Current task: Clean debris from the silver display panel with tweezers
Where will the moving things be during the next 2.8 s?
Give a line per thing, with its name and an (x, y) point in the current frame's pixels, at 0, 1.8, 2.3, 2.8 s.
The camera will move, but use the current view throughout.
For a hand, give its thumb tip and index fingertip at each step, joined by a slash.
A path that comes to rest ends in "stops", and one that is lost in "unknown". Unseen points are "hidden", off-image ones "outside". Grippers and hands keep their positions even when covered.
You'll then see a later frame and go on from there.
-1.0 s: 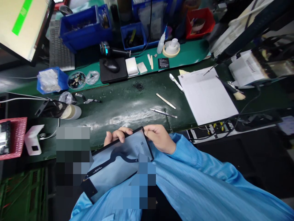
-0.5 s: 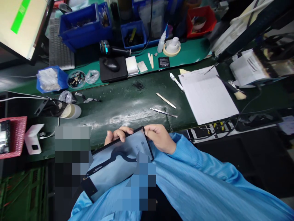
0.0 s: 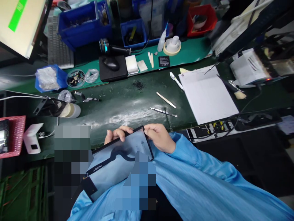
silver display panel with flex cable: (118, 163) hidden (107, 154) (107, 154)
metal tweezers: (164, 112) (149, 129) (149, 130) (150, 131)
right hand: (146, 132)/(144, 137) (150, 130)/(145, 128) (152, 130)/(145, 130) (151, 133)/(145, 131)

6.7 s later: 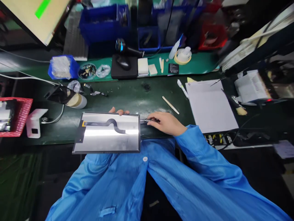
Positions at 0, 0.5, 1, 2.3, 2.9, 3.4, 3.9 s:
silver display panel with flex cable: (108, 132) (110, 114) (110, 101) stops
metal tweezers: (151, 120) (144, 93) (145, 95) stops
right hand: (149, 121)/(146, 119) (141, 94)/(139, 94) (142, 96)/(140, 96) stops

